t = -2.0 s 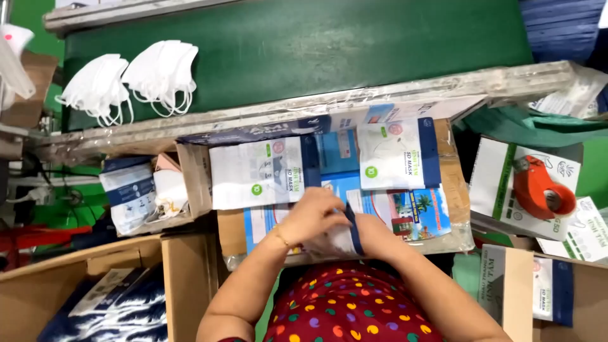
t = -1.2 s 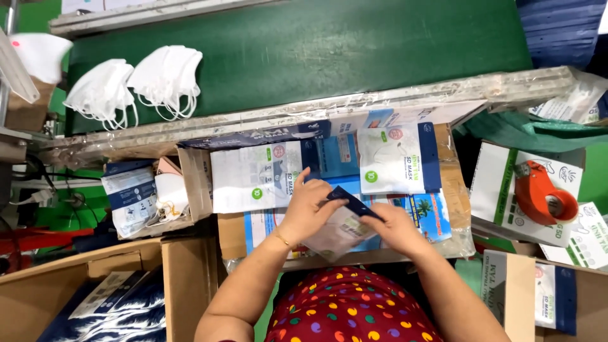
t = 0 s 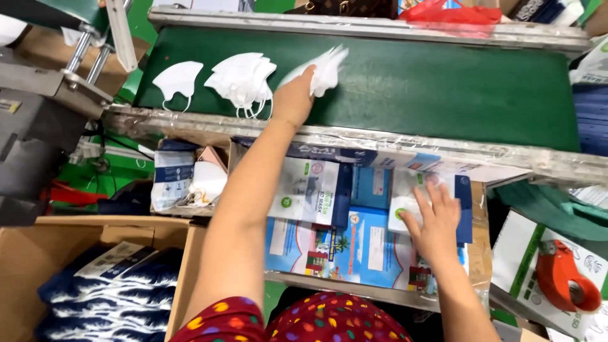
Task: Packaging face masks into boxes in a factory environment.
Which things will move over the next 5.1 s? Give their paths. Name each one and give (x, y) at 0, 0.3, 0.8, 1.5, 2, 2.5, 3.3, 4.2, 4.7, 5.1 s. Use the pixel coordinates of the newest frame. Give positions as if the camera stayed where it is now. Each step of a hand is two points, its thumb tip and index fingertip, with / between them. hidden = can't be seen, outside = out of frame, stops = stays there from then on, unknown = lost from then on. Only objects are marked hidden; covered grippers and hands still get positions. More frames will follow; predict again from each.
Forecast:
bunch of white face masks: (321, 72) (384, 206) (373, 266) (366, 256) (364, 234) (369, 222) hidden hidden hidden hidden
white and navy mask pouch: (312, 192) (312, 192) (312, 192) (307, 191) (334, 195) (341, 215) (365, 260) (432, 201) (423, 203) (423, 203)
bunch of white face masks: (241, 79) (241, 79) (241, 79) (241, 79) (241, 79) (241, 79) (241, 79) (241, 79) (241, 79) (225, 73)
left hand: (313, 97)/(312, 69) (359, 233)/(366, 203) (363, 276)/(379, 248) (336, 201)/(332, 184) (349, 225)/(349, 217) (363, 229)/(351, 210) (370, 253)/(367, 245) (368, 235)/(366, 213) (353, 221)/(352, 201) (252, 95)/(225, 61)
right hand: (402, 216)/(415, 190) (395, 235)/(407, 200) (361, 272)/(363, 260) (383, 279)/(369, 255) (365, 246)/(366, 231) (365, 247)/(365, 234) (373, 257)/(376, 242) (461, 200)/(478, 194) (355, 269)/(355, 263) (359, 260)/(359, 254)

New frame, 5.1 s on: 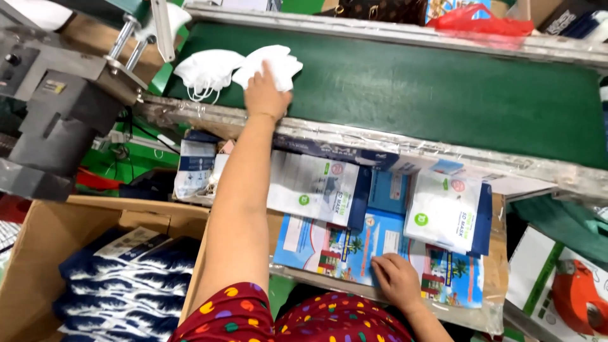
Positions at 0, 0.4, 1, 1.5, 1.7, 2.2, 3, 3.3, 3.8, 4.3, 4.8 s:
bunch of white face masks: (270, 68) (383, 213) (395, 255) (388, 258) (381, 271) (398, 233) hidden hidden hidden hidden hidden
white and navy mask pouch: (330, 192) (330, 192) (330, 192) (332, 188) (333, 189) (356, 214) (375, 260) (381, 260) (448, 221) hidden hidden
stack of filled mask pouches: hidden hidden hidden hidden hidden hidden hidden hidden (441, 224) (454, 277) outside
left hand: (286, 94)/(266, 60) (352, 225)/(364, 213) (372, 271)/(391, 242) (355, 205)/(353, 193) (353, 196)/(348, 197) (379, 250)/(376, 246) (387, 254)/(382, 247) (390, 250)/(386, 245) (431, 219)/(409, 200) (424, 296)/(458, 290) (426, 290)/(446, 264)
right hand: (375, 264)/(375, 258) (392, 253)/(419, 207) (390, 269)/(387, 255) (409, 286)/(391, 259) (391, 285)/(381, 267) (387, 248)/(389, 236) (392, 263)/(402, 234) (395, 268)/(396, 271) (472, 225)/(494, 218) (494, 299)/(497, 289) outside

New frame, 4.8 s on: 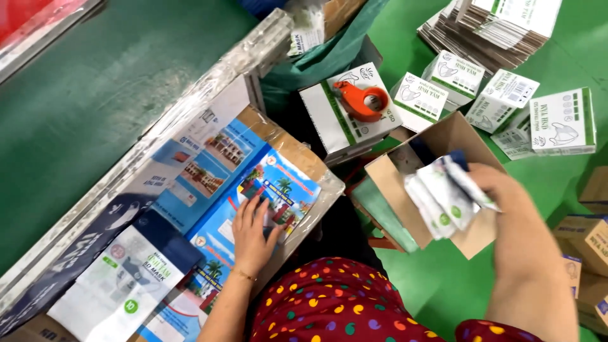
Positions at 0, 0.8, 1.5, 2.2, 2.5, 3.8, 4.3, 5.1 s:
stack of filled mask pouches: (448, 195) (440, 167) hidden hidden (447, 180) hidden hidden hidden
bunch of white face masks: outside outside outside (212, 192) (237, 216) (233, 215) (209, 238) (234, 269)
white and navy mask pouch: (138, 271) (138, 271) (138, 271) (138, 271) (138, 271) (132, 279) (120, 264) (207, 290)
left hand: (282, 228)/(267, 201) (281, 225)/(272, 205) (23, 261)/outside (204, 230)/(184, 207) (227, 241)/(202, 205) (173, 251)/(157, 247) (174, 259)/(169, 259) (200, 268)/(190, 268)
right hand: (448, 173)/(447, 179) (430, 190)/(425, 160) unknown

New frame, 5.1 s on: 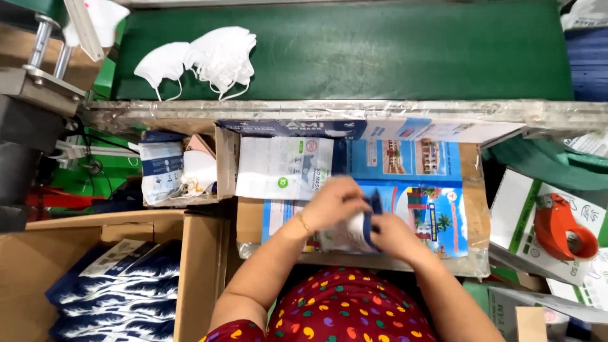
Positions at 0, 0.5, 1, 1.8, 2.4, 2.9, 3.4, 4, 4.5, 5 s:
white and navy mask pouch: (351, 228) (357, 217) (362, 216) (431, 176) stops
bunch of white face masks: (221, 57) (221, 57) (221, 57) (353, 135) (382, 216) (415, 252) (376, 224) (381, 204) hidden hidden
white and navy mask pouch: (309, 167) (309, 167) (309, 167) (309, 167) (309, 167) (309, 167) (310, 171) (339, 193) (358, 236) (362, 232)
white and navy mask pouch: hidden hidden hidden hidden hidden hidden hidden (341, 159) (342, 175) (342, 175)
left hand: (366, 212)/(358, 204) (360, 201)/(356, 196) (361, 189)/(357, 183) (317, 155)/(326, 146) (360, 224)/(382, 201) (344, 189)/(347, 169) (338, 168)/(331, 166) (367, 205)/(358, 201) (369, 225)/(361, 214) (370, 220)/(366, 217)
right hand: (374, 242)/(374, 234) (377, 220)/(380, 210) (389, 203)/(390, 200) (402, 188)/(426, 149) (369, 241)/(387, 205) (418, 246)/(409, 234) (382, 241)/(376, 227) (374, 211)/(373, 205) (373, 235)/(370, 231) (380, 225)/(376, 219)

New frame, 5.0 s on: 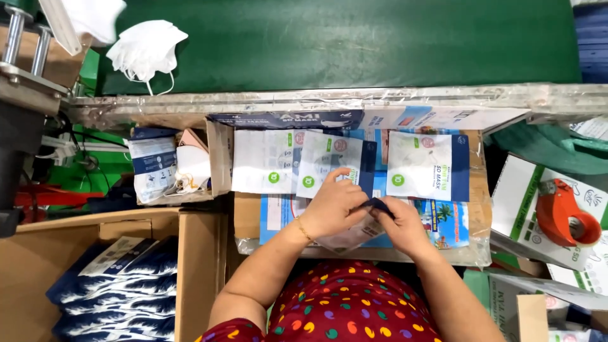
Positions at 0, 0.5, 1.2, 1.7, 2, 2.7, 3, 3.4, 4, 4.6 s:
white and navy mask pouch: (353, 224) (431, 161) (424, 158) (424, 158) (424, 158) (424, 158) (424, 158) (424, 158) (424, 158) hidden
white and navy mask pouch: (334, 164) (334, 164) (334, 164) (334, 164) (334, 164) (343, 156) (344, 172) (356, 225) (364, 229) (436, 162)
bunch of white face masks: (146, 49) (146, 49) (351, 136) (371, 215) (443, 271) (381, 202) (395, 197) (381, 215) hidden hidden
left hand: (367, 211)/(362, 208) (327, 147)/(321, 122) (321, 151)/(330, 140) (360, 230)/(376, 190) (346, 189)/(352, 168) (366, 187)/(361, 181) (375, 203)/(369, 199) (369, 211)/(365, 197) (381, 217)/(372, 213) (377, 194)/(378, 175)
right hand: (378, 215)/(375, 209) (463, 162)/(459, 164) (406, 194)/(410, 157) (363, 225)/(369, 199) (409, 234)/(402, 221) (382, 213)/(385, 196) (390, 197)/(394, 191) (385, 231)/(382, 222) (388, 222)/(388, 208) (462, 161)/(459, 166)

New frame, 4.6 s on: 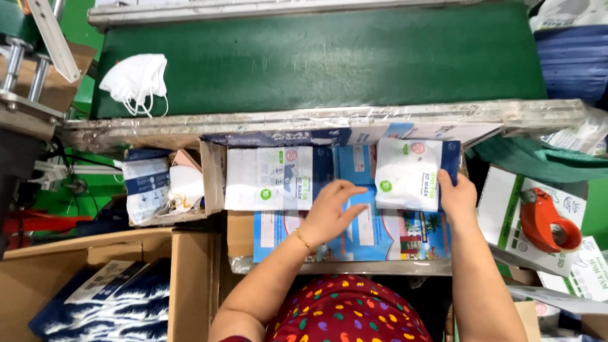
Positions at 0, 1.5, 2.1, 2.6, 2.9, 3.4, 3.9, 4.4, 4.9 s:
white and navy mask pouch: (416, 175) (449, 175) stops
bunch of white face masks: (135, 79) (135, 79) (135, 79) (135, 79) (135, 79) (243, 52) (361, 223) (380, 231) (427, 240)
left hand: (362, 207)/(362, 189) (336, 162)/(328, 141) (324, 137)/(309, 98) (325, 138)/(308, 98) (294, 98)/(280, 65) (259, 80)/(260, 69) (340, 238)/(342, 183) (363, 242)/(383, 212) (344, 183)/(341, 170)
right hand: (440, 172)/(438, 177) (390, 226)/(393, 217) (391, 219)/(393, 212) (392, 218)/(394, 211) (392, 216)/(394, 210) (385, 220)/(387, 207) (371, 234)/(379, 202) (370, 237)/(374, 219) (392, 243)/(387, 225)

